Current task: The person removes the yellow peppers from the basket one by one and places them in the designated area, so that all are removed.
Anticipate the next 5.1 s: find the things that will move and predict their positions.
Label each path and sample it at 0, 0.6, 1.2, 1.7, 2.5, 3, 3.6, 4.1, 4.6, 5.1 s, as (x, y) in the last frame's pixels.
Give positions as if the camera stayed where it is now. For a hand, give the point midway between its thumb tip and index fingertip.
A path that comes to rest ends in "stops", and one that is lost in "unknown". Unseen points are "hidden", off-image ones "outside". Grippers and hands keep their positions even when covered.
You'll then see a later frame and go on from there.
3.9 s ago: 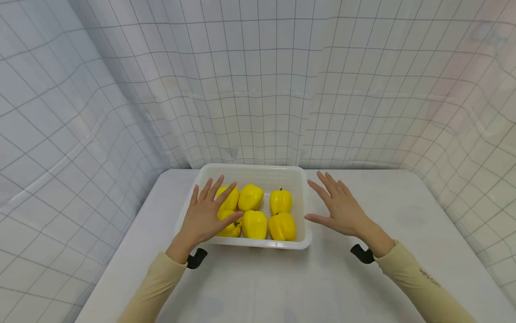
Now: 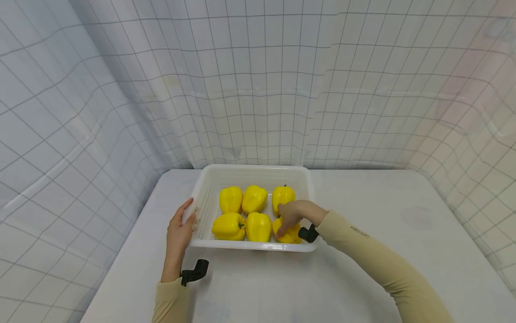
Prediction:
yellow bell pepper: (287, 231) (286, 229) (286, 225) (285, 217) (287, 204) (301, 193) (320, 186) (331, 184) (333, 186) (332, 189)
right hand: (265, 222) (264, 224) (265, 218) (265, 212) (273, 198) (285, 186) (308, 179) (318, 179) (320, 181) (319, 183)

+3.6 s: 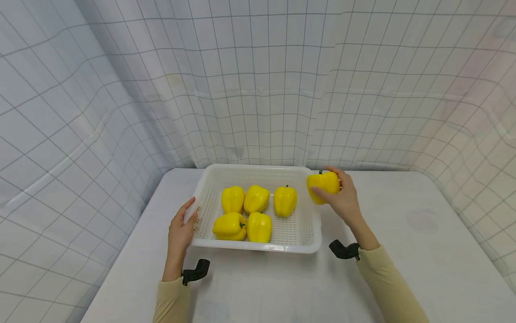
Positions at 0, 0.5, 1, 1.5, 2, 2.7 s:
yellow bell pepper: (323, 187) (334, 185) (336, 188) (335, 190) stops
right hand: (310, 179) (321, 180) (323, 182) (322, 184) (322, 186) (320, 188)

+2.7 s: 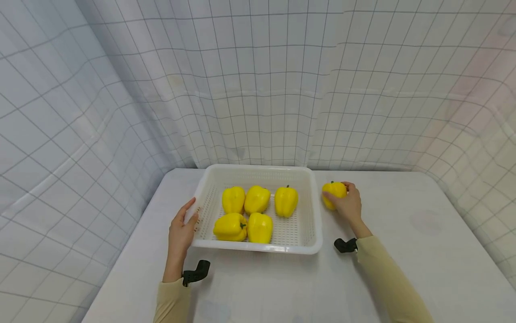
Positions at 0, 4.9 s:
right hand: (322, 188) (270, 188)

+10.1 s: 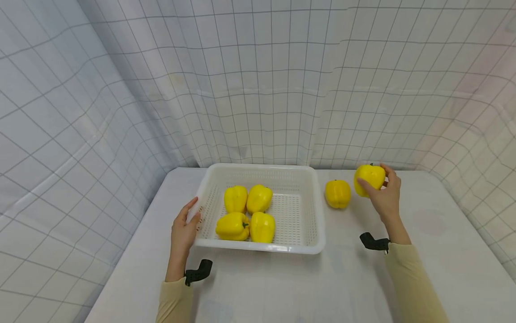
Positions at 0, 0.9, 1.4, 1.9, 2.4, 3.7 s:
yellow bell pepper: (369, 180) (365, 192) (364, 193) stops
right hand: (359, 174) (355, 183) unknown

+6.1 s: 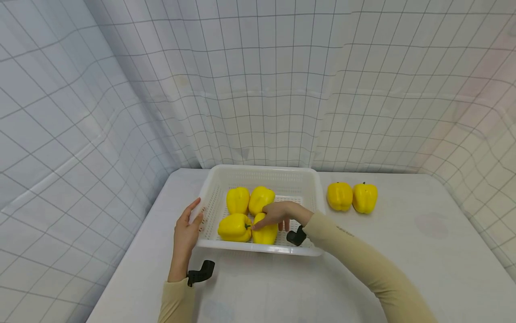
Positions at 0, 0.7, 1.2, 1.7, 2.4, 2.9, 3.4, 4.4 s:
yellow bell pepper: hidden (268, 227) (270, 220) (271, 212) (280, 203) (291, 197) (322, 184) (395, 181)

